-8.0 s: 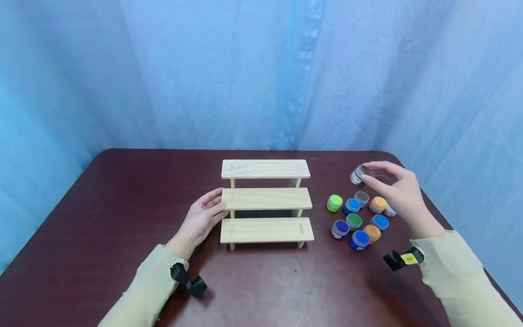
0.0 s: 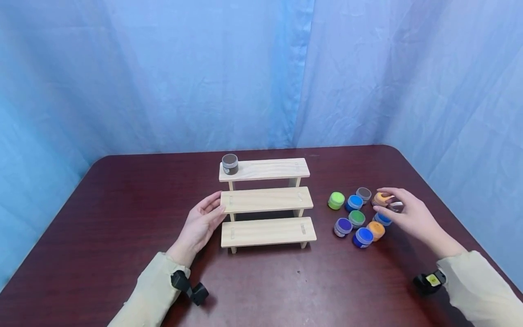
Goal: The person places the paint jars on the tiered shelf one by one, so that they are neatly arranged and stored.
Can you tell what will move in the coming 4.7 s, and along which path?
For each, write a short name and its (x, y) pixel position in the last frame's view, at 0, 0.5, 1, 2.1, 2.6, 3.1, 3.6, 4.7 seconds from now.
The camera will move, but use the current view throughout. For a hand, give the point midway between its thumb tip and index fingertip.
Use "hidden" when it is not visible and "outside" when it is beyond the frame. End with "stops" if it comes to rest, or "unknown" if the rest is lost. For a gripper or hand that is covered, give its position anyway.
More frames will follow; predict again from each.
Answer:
blue paint jar: (382, 220) (382, 220) (382, 220) (382, 219) (382, 219) (383, 219) (386, 218) (371, 197)
right hand: (378, 200) (383, 206) (381, 210) (380, 215) (381, 217) (382, 216) (384, 214) (373, 195)

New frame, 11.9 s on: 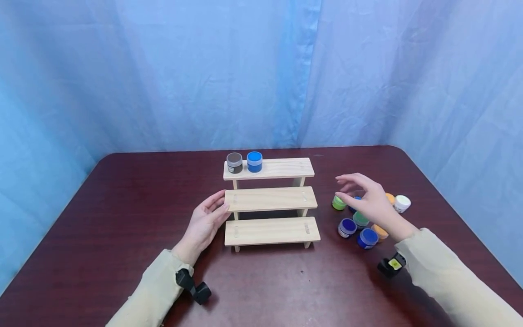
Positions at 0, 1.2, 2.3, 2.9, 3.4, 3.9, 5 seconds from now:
right hand: (339, 186) (401, 177) (397, 198) (396, 201) (396, 201) (397, 201) (409, 196)

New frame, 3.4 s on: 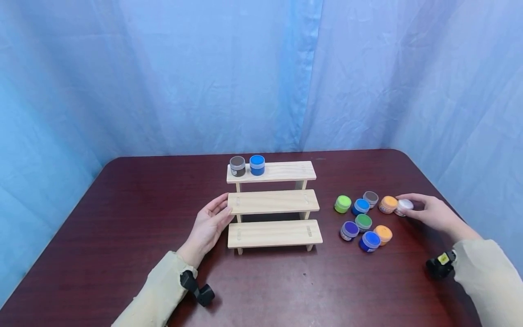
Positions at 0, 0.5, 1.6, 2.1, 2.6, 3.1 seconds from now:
white paint jar: (404, 207) (404, 208) (412, 203) (402, 195) (378, 188) (353, 180)
right hand: (399, 204) (400, 204) (412, 199) (403, 194) (380, 185) (356, 178)

